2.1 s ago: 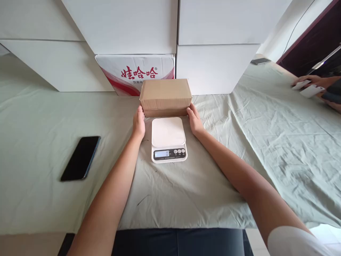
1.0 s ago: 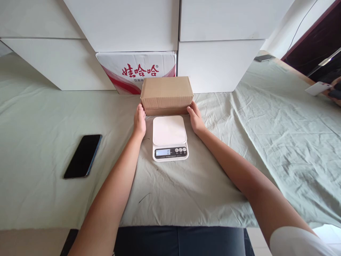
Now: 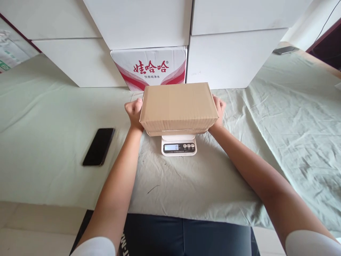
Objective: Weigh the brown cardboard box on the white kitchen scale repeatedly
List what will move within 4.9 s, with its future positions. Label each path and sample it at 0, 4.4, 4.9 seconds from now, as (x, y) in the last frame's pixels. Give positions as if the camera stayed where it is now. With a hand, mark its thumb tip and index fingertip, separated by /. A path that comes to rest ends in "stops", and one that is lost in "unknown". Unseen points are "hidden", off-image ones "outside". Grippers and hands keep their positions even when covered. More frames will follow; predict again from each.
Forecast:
brown cardboard box: (178, 109) (180, 109) (177, 83)
left hand: (139, 97)/(135, 113) (140, 106)/(135, 115) (129, 88)/(141, 96)
right hand: (209, 86)/(216, 107) (205, 99)/(214, 107) (209, 86)/(198, 91)

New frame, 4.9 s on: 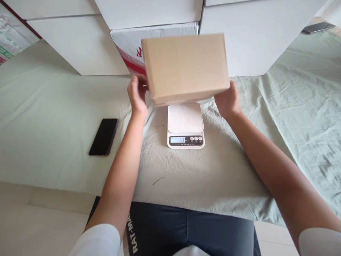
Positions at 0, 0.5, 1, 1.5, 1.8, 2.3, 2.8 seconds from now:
brown cardboard box: (185, 69) (186, 72) (186, 79) stops
left hand: (132, 75)/(145, 84) (151, 87)/(163, 84) (149, 86)/(157, 81) (152, 86)/(162, 83) (147, 85)/(154, 78) (143, 86)/(149, 78) (143, 85)/(152, 78)
right hand: (223, 72)/(209, 78) (219, 87)/(201, 73) (217, 85)/(207, 73) (220, 83)/(206, 83) (221, 83)/(209, 80) (223, 83)/(212, 83) (221, 83)/(211, 84)

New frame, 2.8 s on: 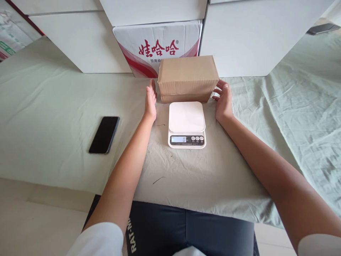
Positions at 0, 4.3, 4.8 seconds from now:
brown cardboard box: (188, 78) (192, 98) (189, 58)
left hand: (145, 83)/(153, 76) (137, 76)/(143, 97) (135, 62)/(149, 67)

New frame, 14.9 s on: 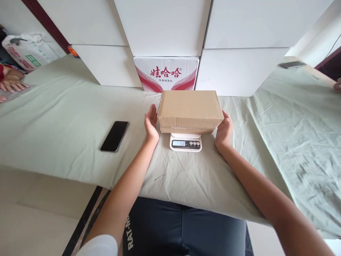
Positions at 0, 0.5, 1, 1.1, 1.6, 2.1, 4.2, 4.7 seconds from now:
brown cardboard box: (190, 112) (189, 112) (190, 112) (190, 112) (190, 112) (189, 112) (188, 97) (188, 97)
left hand: (146, 111)/(156, 103) (153, 113)/(161, 107) (153, 119)/(158, 110) (154, 119)/(158, 109) (154, 119)/(159, 113) (155, 118)/(159, 113) unknown
right hand: (225, 116)/(218, 111) (224, 121)/(216, 110) (226, 119)/(217, 114) (225, 119)/(217, 114) (224, 126)/(215, 117) (224, 125)/(217, 117) (213, 103)/(206, 101) (212, 104)/(207, 101)

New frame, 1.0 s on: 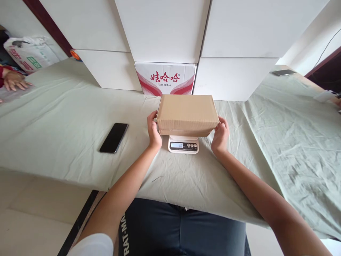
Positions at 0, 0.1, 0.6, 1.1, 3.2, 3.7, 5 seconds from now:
brown cardboard box: (188, 115) (187, 115) (187, 115) (187, 115) (186, 101) (186, 101) (186, 96)
right hand: (221, 122)/(213, 117) (221, 122)/(213, 118) (219, 129)/(211, 121) (219, 128)/(213, 120) (209, 107)/(203, 105) (209, 108)/(204, 105) (210, 106)/(204, 98)

